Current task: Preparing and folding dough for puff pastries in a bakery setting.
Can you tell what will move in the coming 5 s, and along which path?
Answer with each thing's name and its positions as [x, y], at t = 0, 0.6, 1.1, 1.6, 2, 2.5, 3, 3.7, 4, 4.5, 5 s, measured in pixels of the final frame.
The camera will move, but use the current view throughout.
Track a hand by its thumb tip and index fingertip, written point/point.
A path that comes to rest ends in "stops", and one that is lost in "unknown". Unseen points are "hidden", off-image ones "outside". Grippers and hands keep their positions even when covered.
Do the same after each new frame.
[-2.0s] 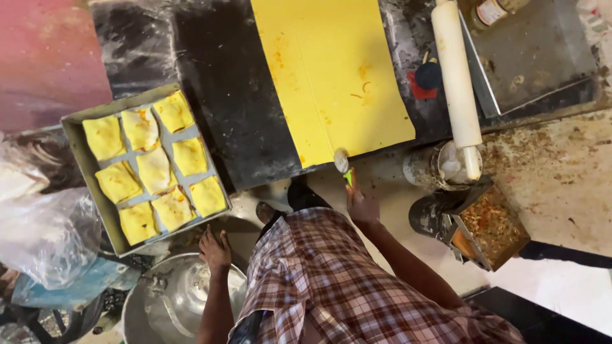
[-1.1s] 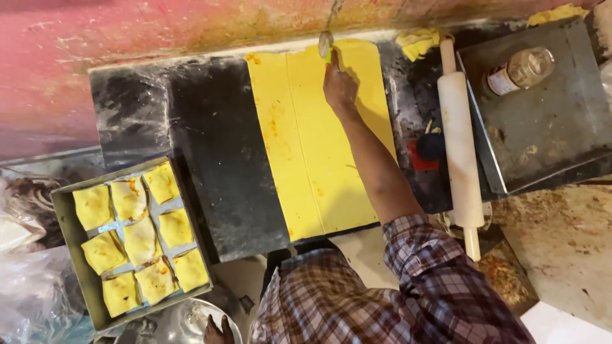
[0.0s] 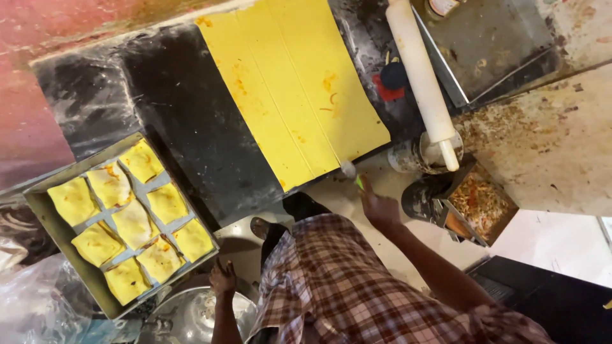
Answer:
pastry wheel cutter with green handle: [355, 176] outside [320, 23] [338, 64] [353, 104] [399, 121] [388, 108] [400, 63] [397, 47] [402, 28] [384, 13]
left hand: [230, 258]/[215, 253] [233, 250]/[221, 249] [239, 254]/[224, 255] [232, 243]/[221, 239] [235, 246]/[225, 241] [239, 235]/[230, 228] [248, 231]/[238, 225] [269, 213]/[259, 212] [272, 219]/[261, 215] [294, 240]/[289, 232] [304, 186]/[291, 183]
right hand: [361, 196]/[365, 174] [315, 8]/outside [323, 38]/[329, 19] [343, 79]/[346, 60] [359, 118]/[361, 99] [401, 137]/[408, 117] [392, 122]/[396, 103] [399, 79]/[412, 57] [396, 66]/[407, 45] [402, 38]/[409, 24] [385, 32]/[386, 22]

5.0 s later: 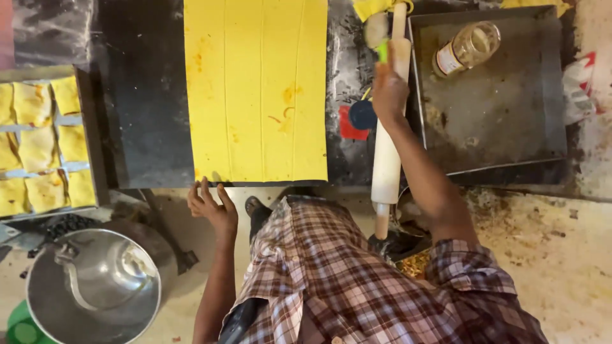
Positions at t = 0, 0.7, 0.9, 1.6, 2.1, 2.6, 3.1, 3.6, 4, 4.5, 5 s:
pastry wheel cutter with green handle: [381, 45] [229, 175] [206, 184] [276, 178] [347, 176] [406, 90] [419, 69] [242, 129] [204, 136] [231, 133] [315, 131]
left hand: [220, 186]/[205, 178] [218, 191]/[205, 186] [221, 191]/[208, 187] [235, 188]/[230, 185] [232, 182]/[222, 179] [231, 185]/[231, 185] [338, 167]/[342, 158] [340, 189]/[346, 165] [240, 221]/[222, 212] [237, 260]/[221, 260] [235, 227]/[216, 222]
right hand: [375, 66]/[381, 56] [252, 178]/[232, 164] [222, 185]/[201, 175] [297, 179]/[276, 170] [363, 177]/[345, 165] [411, 113]/[412, 93] [432, 97]/[414, 85] [259, 131]/[248, 119] [215, 135]/[200, 126] [241, 133]/[229, 125] [332, 131]/[315, 124]

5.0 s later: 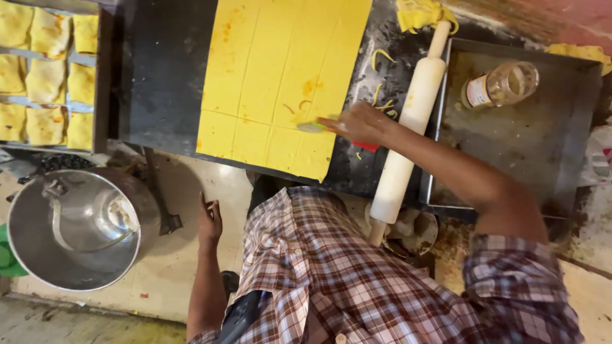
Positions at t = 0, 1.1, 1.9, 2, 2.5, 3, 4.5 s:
pastry wheel cutter with green handle: [317, 126] [220, 58] [313, 79] [319, 79] [324, 85] [312, 49] [279, 13]
left hand: [217, 202]/[200, 193] [205, 229]/[185, 227] [226, 202]/[209, 192] [228, 203]/[211, 193] [232, 196]/[215, 185] [229, 199]/[213, 190] [206, 198]/[193, 190]
right hand: [334, 130]/[318, 119] [236, 54]/[220, 47] [328, 80]/[311, 69] [336, 85]/[319, 72] [338, 88]/[324, 76] [327, 55]/[318, 38] [294, 10]/[281, 6]

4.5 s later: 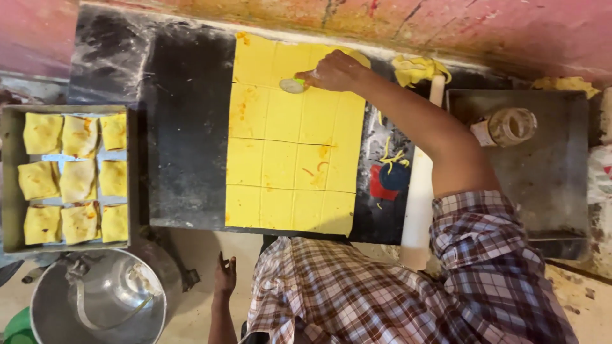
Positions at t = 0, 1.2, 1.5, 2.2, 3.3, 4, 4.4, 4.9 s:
pastry wheel cutter with green handle: [297, 84] [227, 24] [251, 31] [328, 42] [385, 92] [342, 126] [348, 126] [383, 71]
left hand: [234, 255]/[219, 249] [238, 278]/[224, 274] [235, 268]/[221, 264] [241, 258]/[227, 252] [245, 256]/[232, 248] [256, 268]/[243, 260] [259, 264]/[245, 255] [258, 265]/[246, 255]
right hand: [311, 81]/[298, 77] [234, 24]/[252, 23] [257, 26]/[254, 21] [329, 38]/[354, 39] [398, 103]/[399, 84] [359, 132]/[350, 118] [363, 131]/[353, 117] [399, 81]/[392, 64]

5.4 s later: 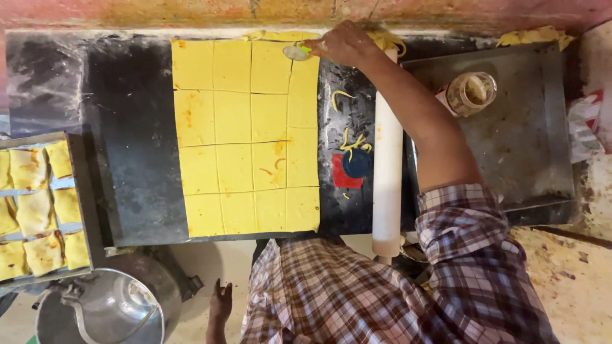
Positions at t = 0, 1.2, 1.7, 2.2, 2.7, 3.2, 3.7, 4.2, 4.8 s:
pastry wheel cutter with green handle: [301, 52] [382, 60] stops
thin strip of trimmed yellow dough: [282, 35] [283, 28] [323, 32] [335, 37] hidden hidden hidden hidden hidden
left hand: [231, 280]/[216, 274] [276, 52]/[279, 47] [312, 30]/[313, 29] [337, 68]/[344, 60] [364, 171]/[369, 165] [379, 168]/[381, 165] [363, 164]/[369, 150] [362, 170]/[369, 156] [245, 230]/[232, 219]
right hand: [314, 52]/[304, 43] [364, 116]/[366, 110] [386, 164]/[391, 156] [405, 211]/[411, 201] [475, 274]/[488, 272] [542, 265]/[555, 271] [599, 214]/[606, 210] [462, 178]/[460, 167] [334, 218]/[330, 201]

